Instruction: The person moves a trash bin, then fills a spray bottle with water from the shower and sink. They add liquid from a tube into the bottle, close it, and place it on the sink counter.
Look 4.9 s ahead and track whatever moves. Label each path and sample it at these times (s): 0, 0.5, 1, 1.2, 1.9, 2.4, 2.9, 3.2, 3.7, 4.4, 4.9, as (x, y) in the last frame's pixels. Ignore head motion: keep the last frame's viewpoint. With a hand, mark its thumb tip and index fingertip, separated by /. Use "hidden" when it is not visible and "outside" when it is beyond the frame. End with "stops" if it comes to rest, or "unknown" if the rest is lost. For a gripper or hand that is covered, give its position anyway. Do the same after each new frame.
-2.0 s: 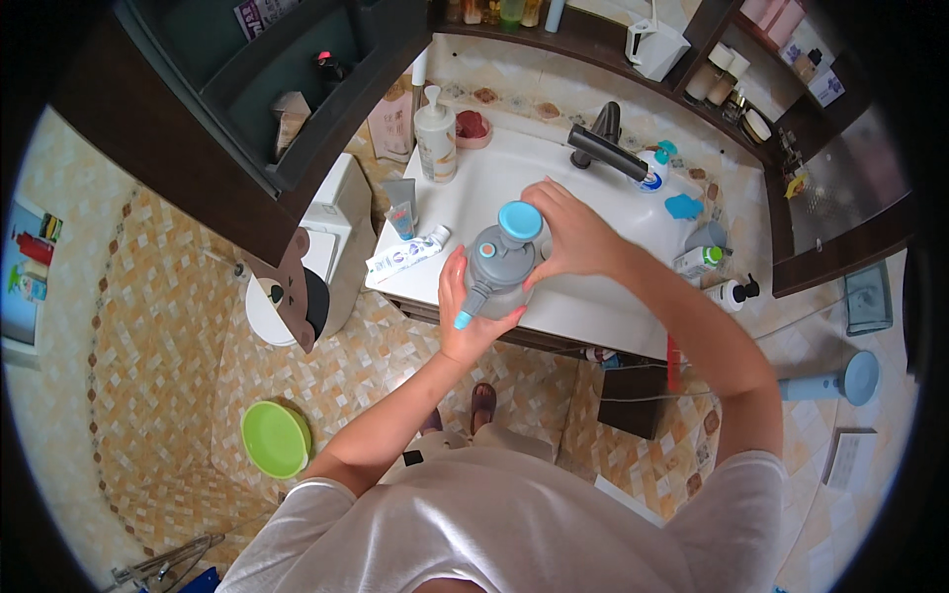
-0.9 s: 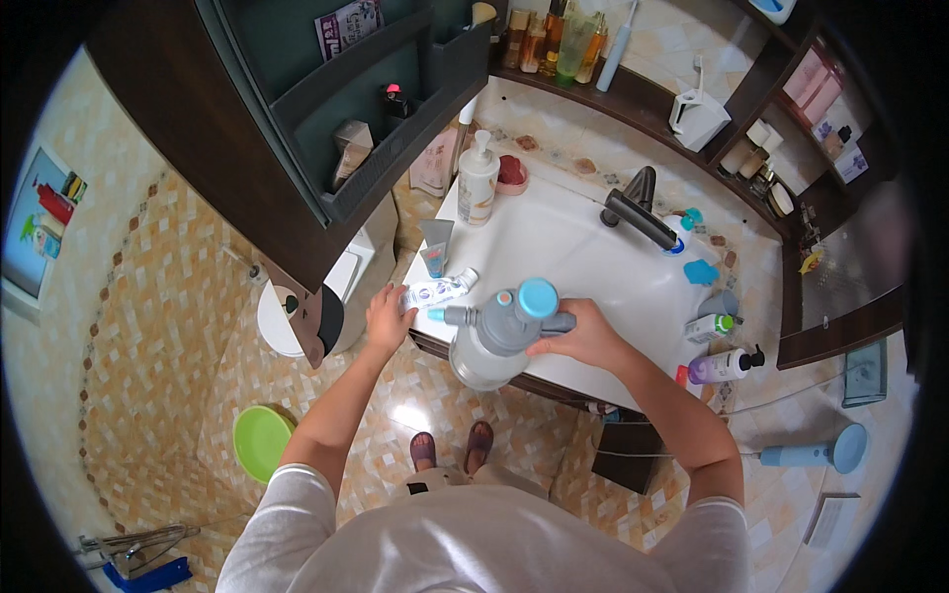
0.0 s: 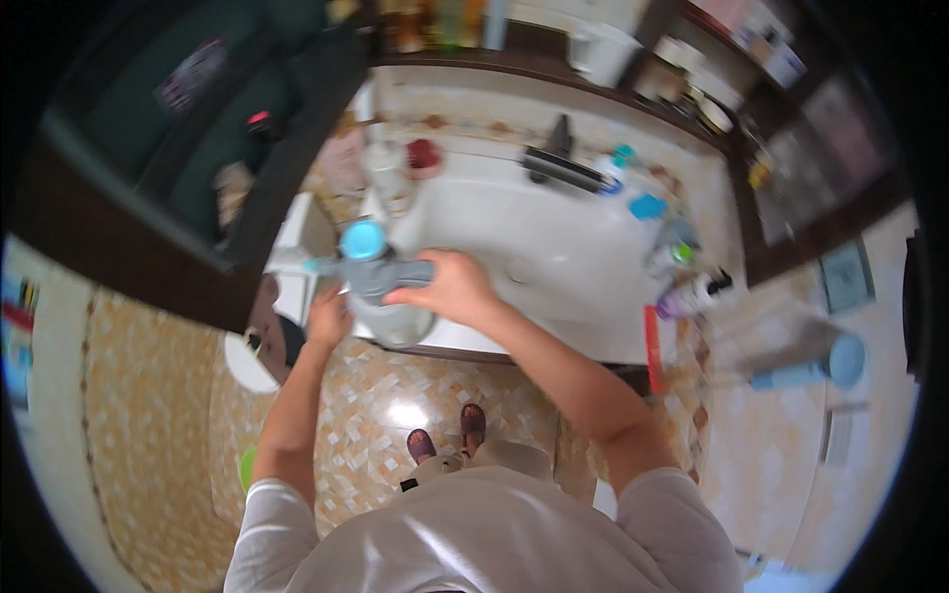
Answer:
left hand: (350, 314)/(351, 296) (321, 374)/(300, 347) (329, 406)/(300, 377) (341, 409)/(312, 382) (411, 406)/(410, 367) (355, 472)/(357, 448) (439, 512)/(445, 492) (520, 545)/(531, 528) (525, 552)/(533, 536) (349, 571)/(323, 561) (286, 546)/(269, 535)
right hand: (390, 307)/(416, 269) (617, 348)/(633, 337) (544, 387)/(548, 376) (549, 389)/(551, 378) (541, 473)/(542, 468) (498, 520)/(501, 512) (547, 545)/(550, 537) (593, 567)/(594, 561) (616, 569)/(622, 558) (530, 549)/(532, 535) (378, 506)/(374, 494)

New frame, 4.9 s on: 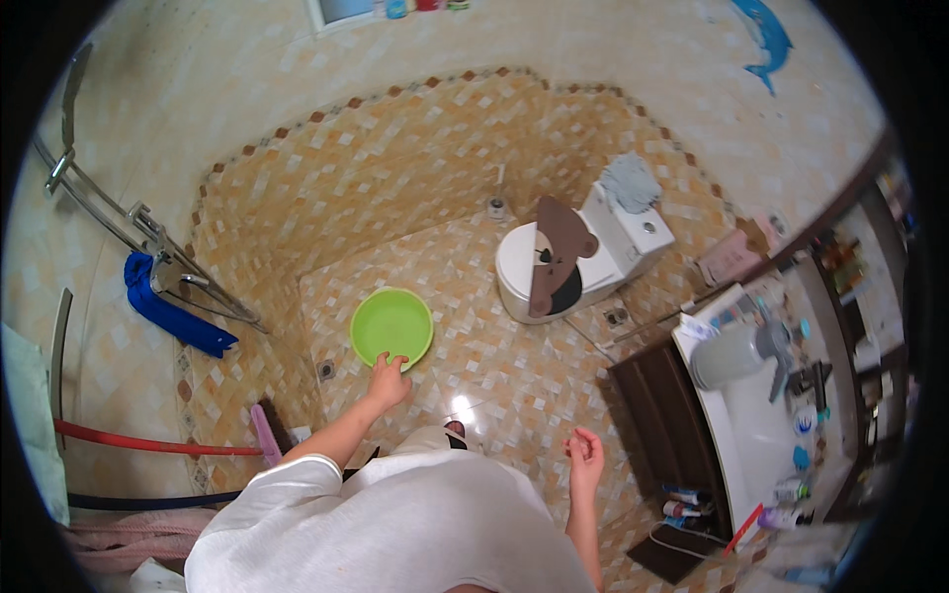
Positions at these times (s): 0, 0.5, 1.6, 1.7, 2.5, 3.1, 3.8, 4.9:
left hand: (406, 383)/(403, 360) (367, 406)/(357, 399) (392, 451)/(380, 454) (393, 451)/(381, 455) (405, 452)/(396, 454) (393, 434)/(383, 436) (396, 439)/(388, 440) (367, 473)/(355, 473)
right hand: (573, 440)/(577, 430) (546, 311)/(544, 305) (559, 283)/(556, 282) (560, 285)/(557, 284) (565, 292)/(564, 293) (566, 295)/(564, 296) (565, 299)/(564, 300) (538, 326)/(551, 332)

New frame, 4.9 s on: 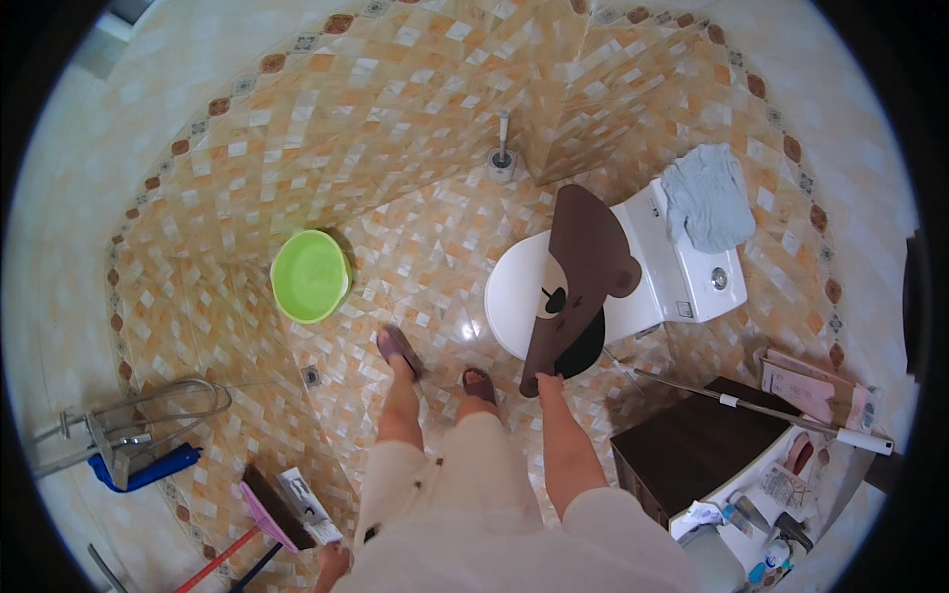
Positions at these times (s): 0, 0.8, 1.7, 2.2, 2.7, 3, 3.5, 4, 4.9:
brown bear-shaped mat: (575, 291) (493, 311) (412, 471) (368, 438) (393, 457) (435, 425) (425, 388) (389, 375) (389, 375)
left hand: (346, 549)/(337, 542) (341, 465)/(336, 446) (395, 562)/(391, 540) (438, 488)/(402, 465) (359, 496)/(347, 489) (386, 497)/(389, 486) (376, 459)/(367, 447) (388, 529)/(371, 514) (308, 490)/(290, 482)
right hand: (537, 372)/(554, 372) (456, 408)/(443, 395) (365, 551)/(355, 543) (340, 519)/(332, 508) (351, 523)/(340, 514) (412, 442)/(405, 437) (340, 364)/(333, 361) (447, 457)/(445, 447) unknown

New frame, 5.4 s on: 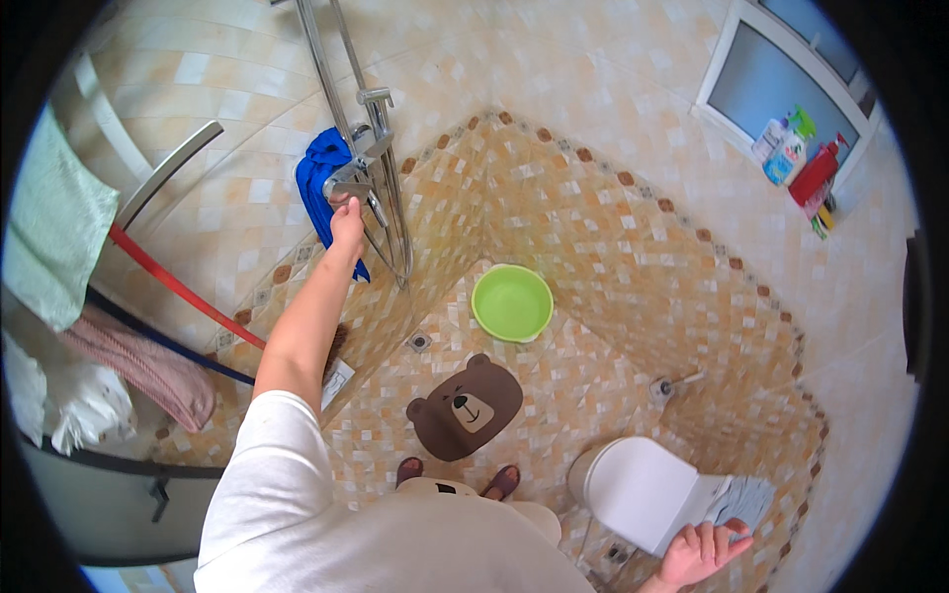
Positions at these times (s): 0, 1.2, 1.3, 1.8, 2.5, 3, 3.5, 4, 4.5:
brown bear-shaped mat: (466, 408) (466, 408) (466, 408) (466, 408) (466, 406) (442, 436) (455, 419) (494, 415) (494, 424)
left hand: (352, 198)/(359, 202) (375, 326)/(379, 329) (377, 373)/(381, 375) (406, 480)/(400, 470) (435, 434)/(434, 434) (410, 436)/(412, 435) (400, 386)/(401, 388) (420, 382)/(416, 380) (423, 437)/(414, 430)
right hand: (755, 543)/(745, 527) (523, 550)/(510, 539) (499, 536)/(486, 528) (460, 499)/(459, 502) (458, 459)/(460, 457) (485, 445)/(471, 443) (515, 424)/(516, 425) (505, 454)/(510, 455) (479, 456)/(484, 453)

